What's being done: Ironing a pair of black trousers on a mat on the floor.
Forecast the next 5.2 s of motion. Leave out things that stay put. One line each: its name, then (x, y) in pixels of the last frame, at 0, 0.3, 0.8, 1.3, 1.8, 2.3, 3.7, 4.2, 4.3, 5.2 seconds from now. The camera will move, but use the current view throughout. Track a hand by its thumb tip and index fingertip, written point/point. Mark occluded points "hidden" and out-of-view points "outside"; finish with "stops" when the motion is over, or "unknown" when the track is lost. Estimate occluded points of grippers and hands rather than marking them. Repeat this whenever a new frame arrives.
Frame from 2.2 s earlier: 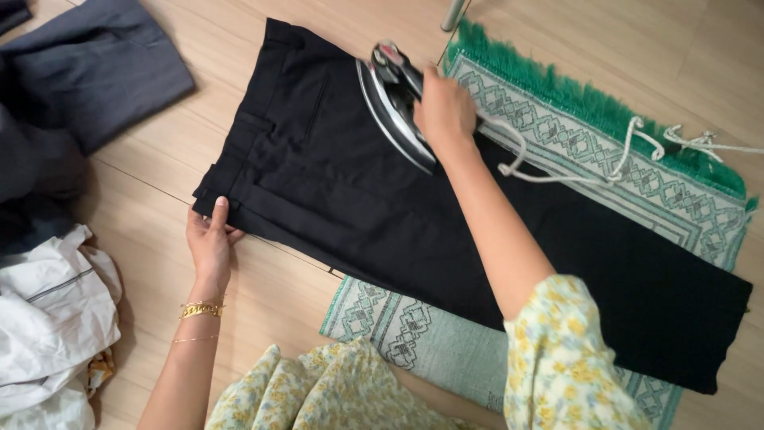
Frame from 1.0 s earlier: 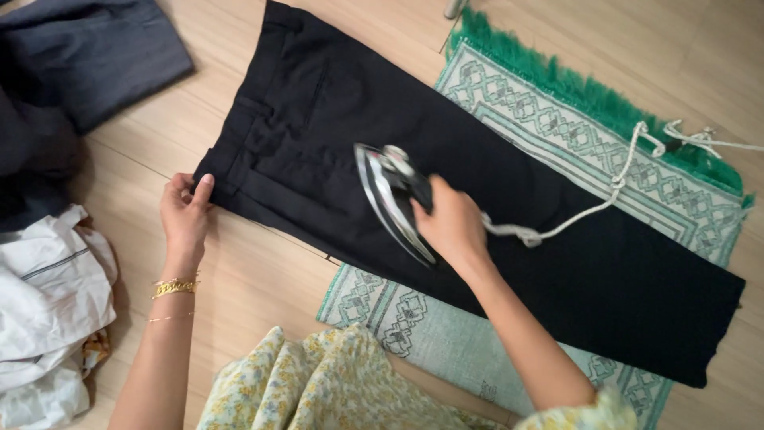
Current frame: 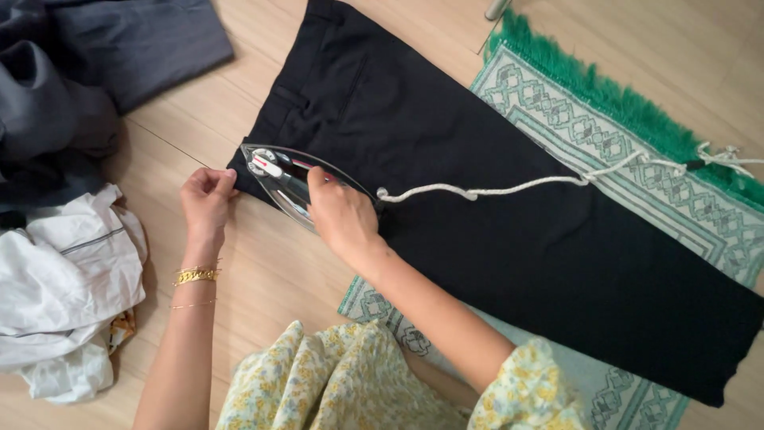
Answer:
black and chrome corded iron: (301, 185) (391, 220) (452, 259) (327, 177) (528, 306) (488, 281) (459, 186) (486, 179) (494, 213) (533, 278)
left hand: (231, 171)/(229, 180) (230, 170)/(228, 180) (235, 172)/(233, 178) (233, 174)/(233, 180) (234, 169)/(234, 175) (256, 172)/(231, 173) (231, 177)/(228, 185) (229, 180)/(230, 186) (230, 180)/(230, 187) (399, 206)/(393, 168)
right hand: (309, 202)/(320, 177) (407, 242)/(421, 217) (462, 262)/(478, 258) (334, 191)/(348, 159) (543, 323)/(566, 315) (510, 296)/(526, 277) (483, 187)/(498, 162) (509, 181)/(523, 166) (521, 216)/(534, 203) (555, 291)/(574, 276)

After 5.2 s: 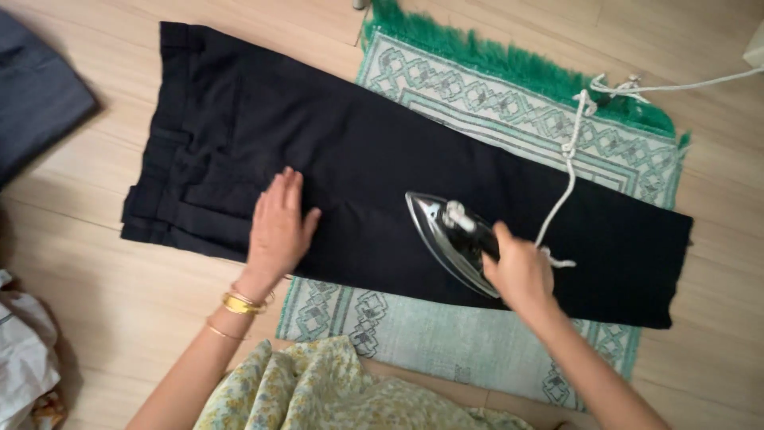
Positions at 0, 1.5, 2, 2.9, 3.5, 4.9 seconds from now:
black and chrome corded iron: (460, 242) (548, 182) (566, 228) (694, 283) (695, 270) (445, 196)
left hand: (312, 209)/(293, 173) (433, 130)/(422, 123) (434, 129)/(421, 121) (439, 130)/(419, 125) (437, 126)/(417, 123) (155, 223)/(134, 208)
right hand: (482, 249)/(495, 231) (569, 191)/(593, 179) (590, 240)/(617, 235) (719, 302)/(732, 303) (718, 277)/(728, 283) (448, 194)/(475, 193)

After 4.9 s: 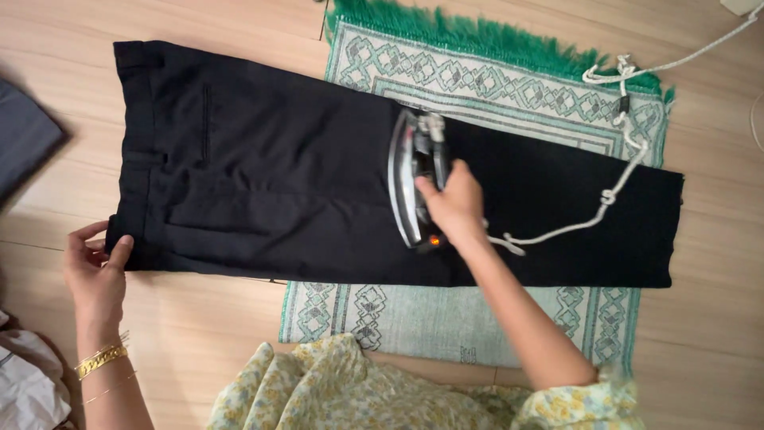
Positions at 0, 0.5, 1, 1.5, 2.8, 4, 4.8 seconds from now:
black and chrome corded iron: (418, 179) (364, 150) (287, 152) (420, 219) (415, 240) (522, 263) (563, 235)
left hand: (132, 238)/(109, 226) (126, 239)/(112, 233) (119, 236)/(117, 240) (121, 241)/(97, 241) (110, 242)/(95, 246) (114, 240)/(109, 242) (204, 191)/(175, 181)
right hand: (420, 177)/(448, 173) (361, 148)/(387, 144) (302, 146)/(311, 128) (438, 221)/(449, 210) (439, 250)/(445, 219) (558, 284)/(554, 259) (592, 242)/(606, 225)

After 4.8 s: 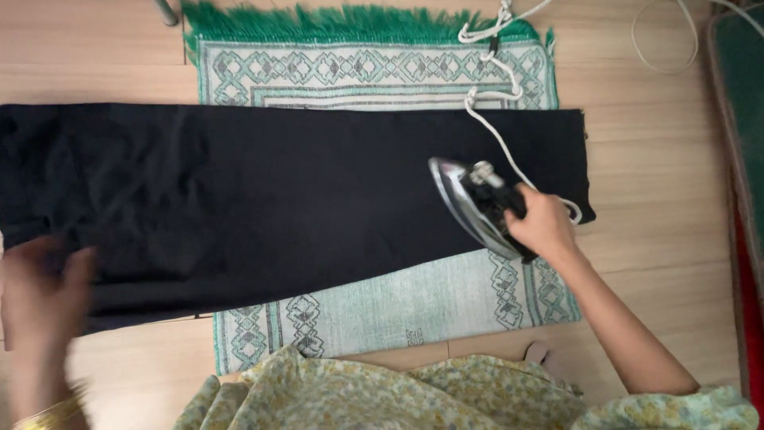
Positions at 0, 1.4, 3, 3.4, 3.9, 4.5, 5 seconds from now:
black and chrome corded iron: (482, 208) (532, 194) (437, 221) (376, 167) (359, 179) (351, 131) (375, 207)
black trousers: (286, 201) (286, 201) (297, 184) (279, 182) (279, 182) (279, 182) (267, 180)
left hand: (85, 257)/(50, 255) (362, 256)/(377, 243) (13, 255)/(16, 252) (174, 229)/(160, 221) (208, 224)/(199, 216) (150, 184)/(153, 181) (249, 201)/(247, 187)
right hand: (509, 210)/(520, 189) (564, 198)/(565, 183) (456, 227)/(475, 214) (390, 159)/(410, 150) (373, 172)/(385, 152) (367, 129)/(380, 109) (391, 208)/(404, 193)

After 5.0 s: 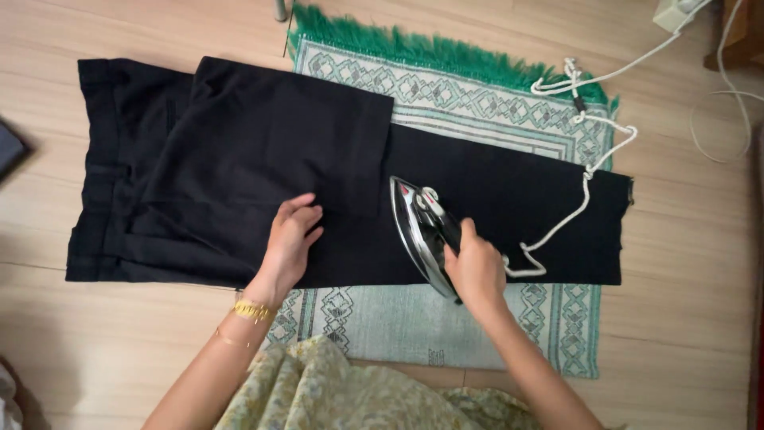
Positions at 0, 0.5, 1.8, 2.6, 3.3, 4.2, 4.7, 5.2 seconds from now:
black and chrome corded iron: (430, 236) (416, 202) (472, 195) (537, 189) (627, 226) (640, 248) (628, 241) (489, 186)
black trousers: (334, 191) (337, 200) (336, 213) stops
left hand: (312, 208)/(311, 194) (194, 176)/(172, 157) (365, 124)/(347, 108) (396, 138)/(391, 129) (400, 136)/(390, 130) (297, 150)/(299, 120) (258, 264)/(255, 236) (263, 272)/(264, 244)
right hand: (446, 240)/(461, 228) (437, 206)/(453, 190) (488, 197)/(507, 187) (557, 193)/(579, 182) (644, 232)/(669, 230) (657, 255)/(681, 256) (637, 239)/(647, 242) (498, 185)/(517, 175)

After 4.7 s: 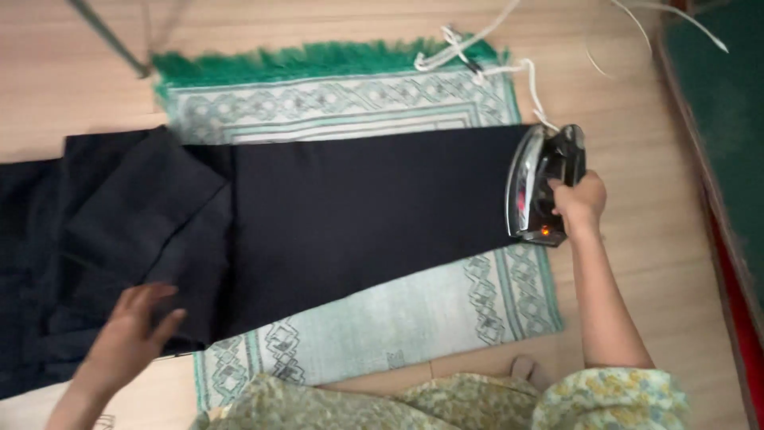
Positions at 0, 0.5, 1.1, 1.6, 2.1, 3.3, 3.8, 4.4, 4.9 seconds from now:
black and chrome corded iron: (544, 185) (392, 170) (316, 270) (512, 221) (554, 237) (389, 268) (308, 266) (313, 261) (262, 263)
black trousers: (265, 234) (265, 234) (265, 234) (265, 234) (265, 234) (249, 234) (227, 240) (234, 236) (222, 240)
left hand: (174, 315)/(163, 288) (180, 322)/(172, 294) (188, 316)/(179, 297) (226, 314)/(194, 293) (227, 315)/(195, 295) (185, 315)/(178, 301) (76, 278)/(81, 275) (109, 281)/(62, 247) (82, 315)/(52, 280)
right hand: (551, 181)/(562, 182) (399, 167)/(415, 153) (339, 284)/(345, 260) (530, 226)/(549, 212) (572, 244)/(588, 238) (414, 279)/(420, 255) (336, 264)/(338, 244) (339, 263)/(338, 236) (291, 258)/(285, 235)

